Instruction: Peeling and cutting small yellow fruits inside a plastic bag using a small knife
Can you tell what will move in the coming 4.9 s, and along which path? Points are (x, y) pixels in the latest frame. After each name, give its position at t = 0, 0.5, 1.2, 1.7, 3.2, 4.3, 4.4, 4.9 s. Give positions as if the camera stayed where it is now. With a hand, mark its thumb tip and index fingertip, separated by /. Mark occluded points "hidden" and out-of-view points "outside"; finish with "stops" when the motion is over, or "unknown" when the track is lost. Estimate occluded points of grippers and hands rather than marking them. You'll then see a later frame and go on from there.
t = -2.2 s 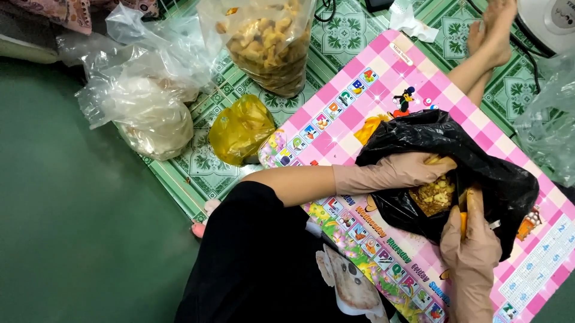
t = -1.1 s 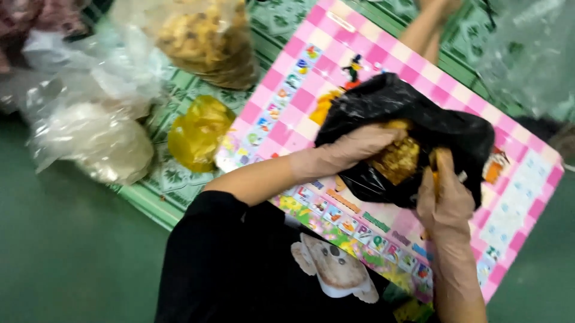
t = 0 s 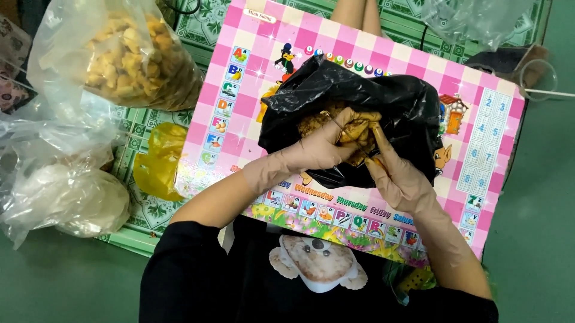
small knife with orange handle: (376, 153) (382, 140) (393, 143) (381, 137) (378, 139) (356, 127) (360, 129) (367, 138)
small yellow fruit piece: (356, 128) (348, 121) (340, 114) (346, 126) (354, 127) (347, 131) (350, 129) (354, 132)
left hand: (358, 149)/(367, 123) (362, 141)/(361, 116) (355, 126)/(353, 125) (357, 144)/(363, 121) (358, 149)/(356, 133) (361, 156)/(366, 123) (361, 158)/(366, 122) (357, 147)/(368, 127)
right hand: (371, 168)/(374, 129) (369, 156)/(379, 116) (389, 155)/(383, 129) (385, 151)/(385, 124) (380, 171)/(383, 131) (367, 160)/(366, 129) (368, 159)/(371, 128) (373, 150)/(376, 122)

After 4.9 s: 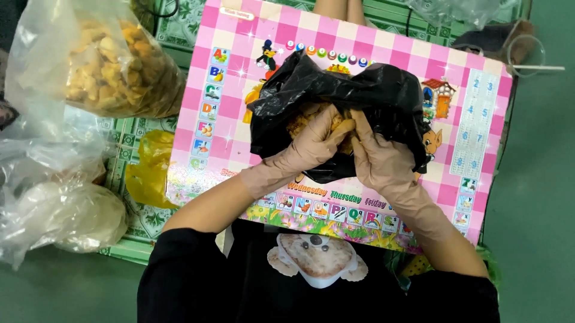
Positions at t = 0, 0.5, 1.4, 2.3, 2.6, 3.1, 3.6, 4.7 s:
small knife with orange handle: (350, 127) (356, 133) (360, 147) (363, 139) (363, 141) (367, 141) (364, 136) (399, 141)
small yellow fruit piece: (338, 123) (332, 119) (330, 129) (326, 119) (326, 120) (330, 119) (328, 113) hidden
smartphone: hidden hidden hidden (441, 267) (435, 267) (434, 267) (464, 272) (454, 199)
left hand: (342, 138)/(351, 116) (341, 126)/(347, 121) (342, 133)/(337, 132) (335, 122)/(334, 121) (336, 122)/(333, 124) (339, 123)/(338, 125) (337, 119)/(334, 123) (362, 171)/(347, 168)
right hand: (358, 139)/(357, 111) (351, 147)/(363, 116) (510, 224)/(515, 213) (472, 272)/(463, 270) (457, 287)/(454, 289) (448, 277)/(444, 278) (467, 287)/(469, 285) (479, 227)/(465, 213)

